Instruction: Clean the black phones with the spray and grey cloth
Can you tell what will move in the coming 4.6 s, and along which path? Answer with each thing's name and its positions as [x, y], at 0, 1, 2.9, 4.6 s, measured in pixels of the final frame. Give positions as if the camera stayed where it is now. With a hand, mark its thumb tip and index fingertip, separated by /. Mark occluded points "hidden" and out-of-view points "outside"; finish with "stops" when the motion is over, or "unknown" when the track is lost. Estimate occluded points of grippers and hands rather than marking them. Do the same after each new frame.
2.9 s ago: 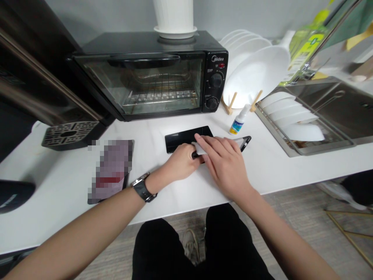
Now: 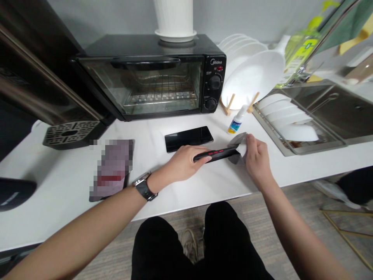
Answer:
black phone with dark grey back: [218, 154] [226, 152] [225, 152] [227, 156]
grey cloth: [238, 147] [197, 150] [201, 150] [195, 157]
left hand: [212, 156]/[213, 160] [202, 160]/[204, 164] [206, 158]/[205, 164] [202, 164]/[206, 165]
right hand: [250, 132]/[249, 154] [198, 158]/[192, 143] [200, 157]/[194, 144] [194, 162]/[190, 146]

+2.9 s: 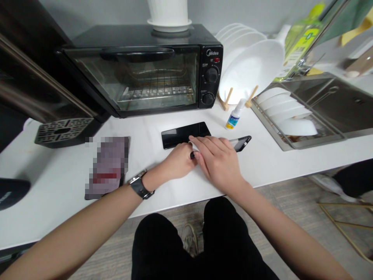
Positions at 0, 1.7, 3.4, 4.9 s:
black phone with dark grey back: [223, 148] [224, 152] [223, 150] [216, 152]
grey cloth: [197, 146] [191, 153] [201, 156] [219, 148]
left hand: [203, 154]/[202, 161] [199, 160]/[203, 161] [202, 157]/[202, 162] [209, 158]/[210, 162]
right hand: [196, 153]/[190, 140] [190, 158]/[186, 142] [201, 154]/[196, 143] [218, 145]/[213, 144]

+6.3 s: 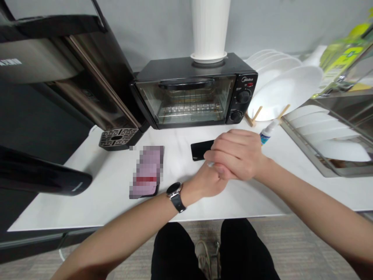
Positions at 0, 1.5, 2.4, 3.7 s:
black phone with dark grey back: hidden [227, 161] [223, 175] [229, 163]
grey cloth: [211, 164] [236, 151] hidden [234, 143]
right hand: [210, 169]/[204, 163] [239, 159]/[221, 150] [233, 171]/[219, 165] [247, 144]/[219, 145]

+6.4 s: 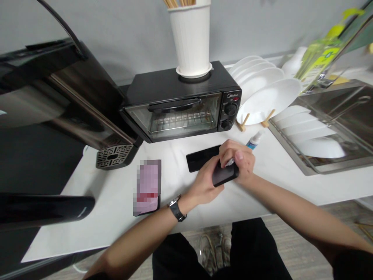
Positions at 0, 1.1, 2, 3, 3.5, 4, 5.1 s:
black phone with dark grey back: [225, 173] [223, 175] [221, 179] [222, 171] [222, 168] [220, 186] [225, 191]
grey cloth: [230, 163] [229, 167] [230, 178] [222, 184] [225, 148] hidden [241, 173]
right hand: [238, 152]/[225, 170] [237, 165]/[218, 171] [233, 185]/[213, 178] [229, 190]/[206, 181] [227, 136]/[212, 160] [231, 199]/[212, 190] [246, 181]/[237, 171]

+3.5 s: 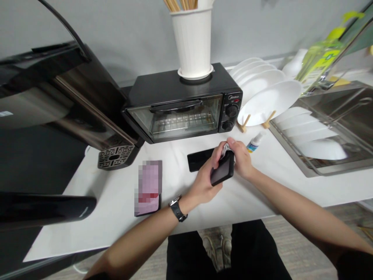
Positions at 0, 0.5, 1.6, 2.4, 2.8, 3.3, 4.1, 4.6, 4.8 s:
black phone with dark grey back: [223, 168] [221, 186] [225, 191] [224, 188] [227, 189] [227, 188] [229, 187] [228, 188] [226, 190]
grey cloth: [226, 149] hidden [242, 174] [245, 185] [226, 182] [220, 196] [219, 183] [222, 194] [238, 180]
left hand: [225, 179]/[224, 151] [234, 187]/[237, 168] [218, 207]/[208, 178] [219, 209]/[207, 180] [216, 205]/[207, 179] [215, 206]/[207, 181] [205, 202]/[205, 179] [213, 206]/[202, 178] [218, 209]/[203, 178]
right hand: [228, 137]/[213, 160] [232, 199]/[212, 190] [246, 182]/[237, 171] [246, 204]/[238, 184] [224, 195]/[220, 177] [224, 220]/[210, 203] [209, 203]/[206, 180] [224, 217]/[209, 198] [246, 208]/[231, 186]

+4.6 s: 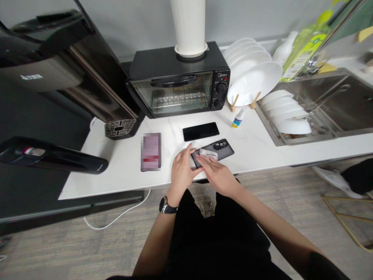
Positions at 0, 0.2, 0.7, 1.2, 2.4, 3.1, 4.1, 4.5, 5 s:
grey cloth: [207, 156] [221, 146] [218, 147] [208, 157] [203, 156] [230, 145] [218, 156] [224, 149] [203, 150]
right hand: [208, 172]/[197, 157] [225, 166]/[215, 149] [212, 158]/[205, 142] [208, 173]/[197, 155] [199, 171]/[191, 157] [224, 152]/[218, 142] [212, 167]/[203, 157] [223, 153]/[215, 144] [195, 155]/[189, 146]

